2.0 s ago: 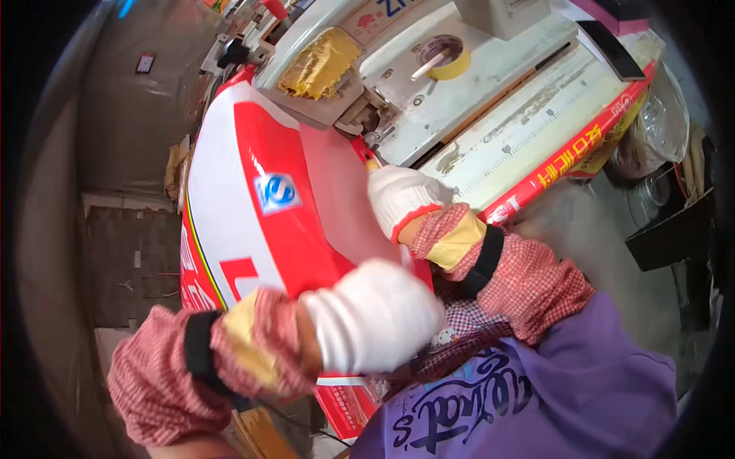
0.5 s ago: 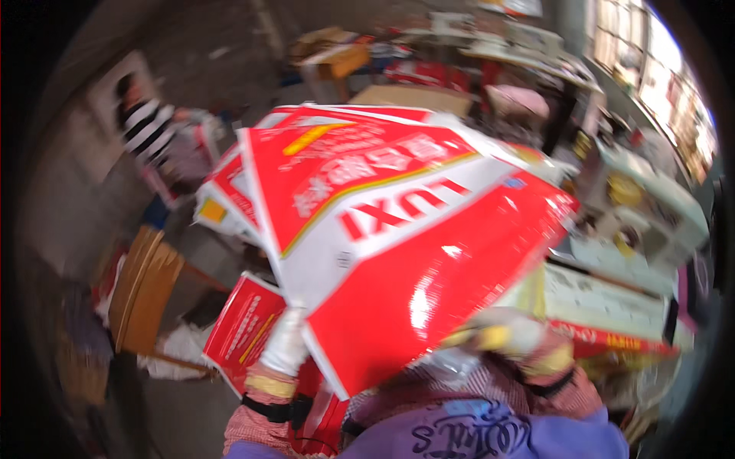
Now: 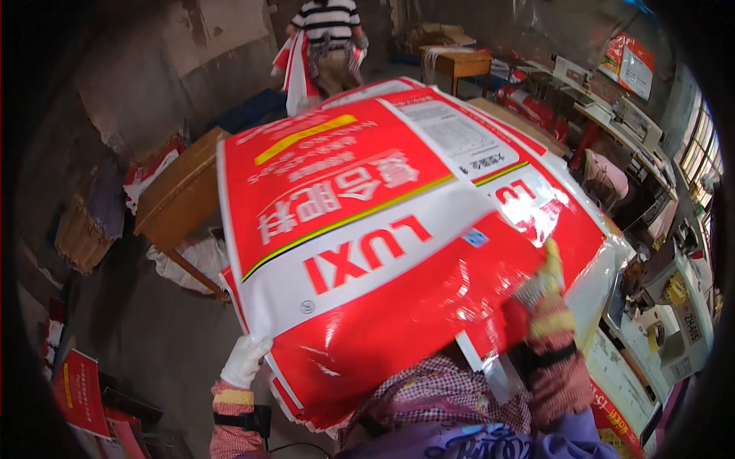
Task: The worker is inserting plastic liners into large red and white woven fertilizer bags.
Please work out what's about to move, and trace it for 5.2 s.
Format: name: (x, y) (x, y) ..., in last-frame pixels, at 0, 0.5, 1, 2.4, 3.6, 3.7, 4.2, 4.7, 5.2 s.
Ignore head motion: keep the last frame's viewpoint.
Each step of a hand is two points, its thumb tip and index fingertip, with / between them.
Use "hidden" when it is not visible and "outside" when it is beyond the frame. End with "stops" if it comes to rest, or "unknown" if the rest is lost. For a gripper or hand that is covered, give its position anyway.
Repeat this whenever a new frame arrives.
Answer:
red and white LUXI fertilizer bag: (367, 247) (318, 314) (320, 310) (313, 268) stops
red and white LUXI fertilizer bag: hidden hidden hidden (433, 13) (433, 13) (433, 13) (433, 13) (433, 13) (412, 118)
red and white LUXI fertilizer bag: (505, 184) (505, 184) (505, 184) (534, 235) (541, 236) (539, 233) (504, 204) (590, 239) (590, 239)
left hand: (272, 337)/(279, 334) (283, 408)/(280, 407) (289, 378)/(288, 380) (539, 349)/(547, 330) (516, 369)/(529, 365) (519, 367)/(535, 357) (549, 266)/(544, 267) (493, 219)/(489, 191) (415, 175)/(402, 159)
right hand: (553, 240)/(518, 235) (409, 310)/(407, 300) (371, 310)/(372, 302) (539, 371)/(529, 368) (575, 321)/(559, 326) (573, 314)/(560, 320) (569, 329)/(571, 331) (574, 259)/(571, 251) (605, 265)/(610, 262)

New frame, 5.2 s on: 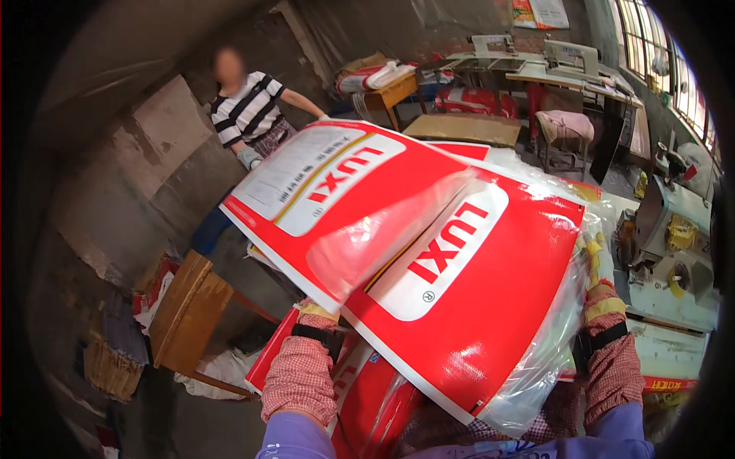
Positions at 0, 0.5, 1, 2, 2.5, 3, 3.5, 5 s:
red and white LUXI fertilizer bag: (339, 195) (374, 219) (421, 254) (421, 254) (422, 294) (414, 300) (471, 280) (542, 338)
left hand: (357, 254)/(343, 241) (393, 283)/(408, 277) (441, 398)/(446, 407) (472, 337)/(471, 335) (556, 240)/(568, 228) (534, 180)/(533, 176) (602, 94)/(590, 85) (600, 238)/(603, 237)
right hand: (591, 239)/(598, 231) (554, 255)/(551, 249) (554, 267)/(543, 270) (505, 262)/(501, 257) (502, 257)/(496, 251) (453, 303)/(451, 281) (533, 358)/(534, 344) (596, 415)/(599, 396)

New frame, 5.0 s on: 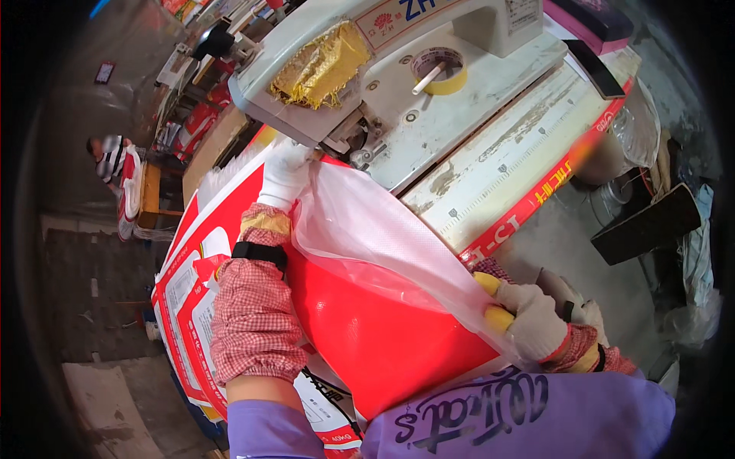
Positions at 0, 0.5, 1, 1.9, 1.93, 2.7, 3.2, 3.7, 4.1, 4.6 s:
red and white LUXI fertilizer bag: (345, 316) (349, 312) (290, 253) (282, 260) (269, 265) (240, 266) (264, 270) (266, 250) (247, 254) (180, 213)
left hand: (312, 155)/(313, 151) (316, 176)/(320, 171) (232, 102)/(239, 90) (310, 396)/(247, 369) (297, 413)/(251, 389) (385, 418)/(362, 397) (399, 429)/(396, 419) (447, 362)/(451, 344) (420, 378)/(419, 372) (307, 191)/(305, 193)
right hand: (486, 311)/(472, 287) (486, 324)/(492, 312) (369, 211)/(360, 207) (357, 195)/(355, 187) (353, 196)/(353, 186) (346, 231)/(346, 219) (340, 215)/(344, 208) (363, 216)/(342, 212) (366, 216)/(374, 215) (335, 229)/(330, 189)

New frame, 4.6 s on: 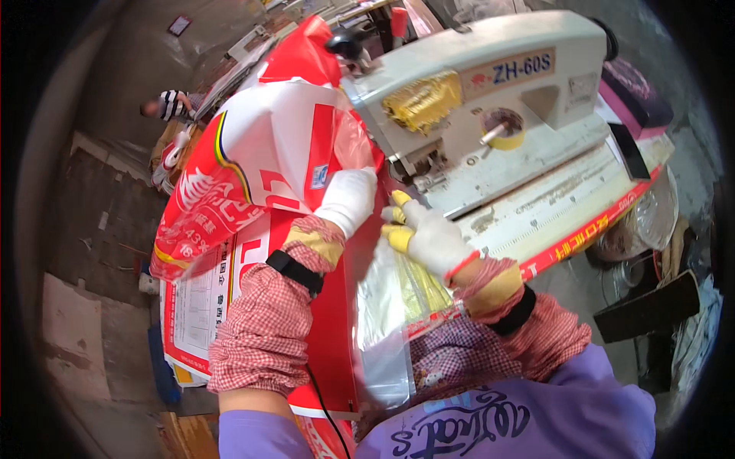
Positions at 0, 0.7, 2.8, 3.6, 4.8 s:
red and white LUXI fertilizer bag: (258, 172) (268, 291) (306, 430) (296, 429) (320, 434)
left hand: (373, 197)/(370, 198) (198, 382)/(177, 374) (331, 454)/(322, 450) (322, 430)/(320, 431) (361, 417)/(346, 410)
right hand: (389, 235)/(392, 202) (287, 434)/(292, 426) (387, 344)/(382, 349) (334, 388)/(325, 384) (369, 379)/(371, 374)

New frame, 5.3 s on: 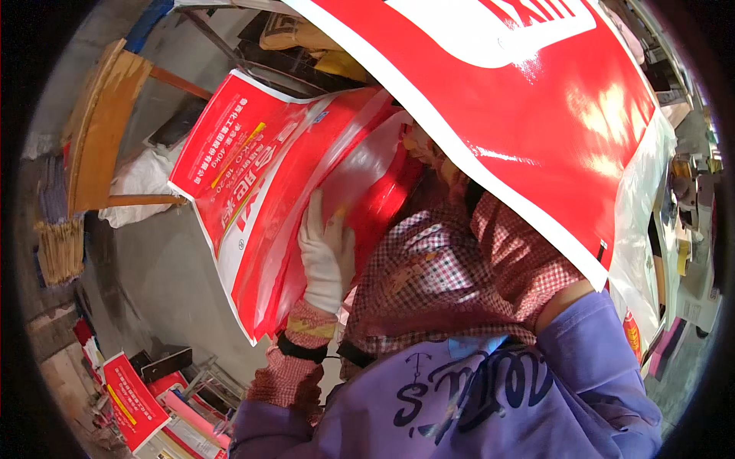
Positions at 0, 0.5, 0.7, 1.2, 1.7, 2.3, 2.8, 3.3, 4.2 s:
red and white LUXI fertilizer bag: (362, 189) (339, 204) (298, 215) (234, 251) (509, 45) (689, 170) hidden (550, 30) (580, 4)
red and white LUXI fertilizer bag: (270, 195) (268, 183) (231, 197) (177, 213) (204, 235) (296, 165) stops
left hand: (345, 231)/(340, 207) (308, 266)/(301, 255) (300, 300)/(270, 278) (228, 372)/(176, 349) (300, 315)/(310, 270) (436, 210)/(428, 203) unknown
right hand: (455, 190)/(451, 192) (373, 138)/(371, 148) (328, 132)/(336, 144) outside unknown

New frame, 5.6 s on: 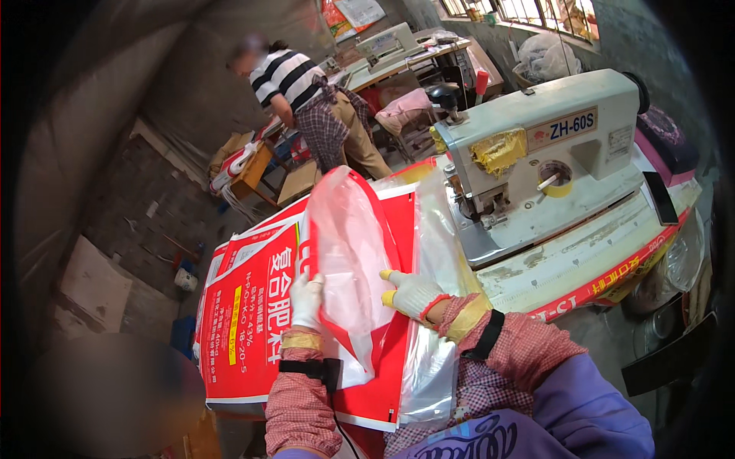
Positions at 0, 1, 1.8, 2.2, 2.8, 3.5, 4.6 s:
red and white LUXI fertilizer bag: (287, 298) (275, 301) (273, 301) (275, 306) (278, 301) (272, 326) (265, 329)
left hand: (324, 274)/(319, 270) (298, 291)/(297, 286) (301, 275)/(301, 282) (322, 243)/(327, 246) (316, 284)/(323, 288) (322, 343)/(318, 331) (311, 362)/(322, 348)
right hand: (390, 294)/(386, 274) (365, 277)/(360, 248) (377, 261)/(374, 248) (390, 282)/(392, 267) (413, 305)/(411, 292) (361, 442)/(360, 414) (337, 266)/(333, 263)

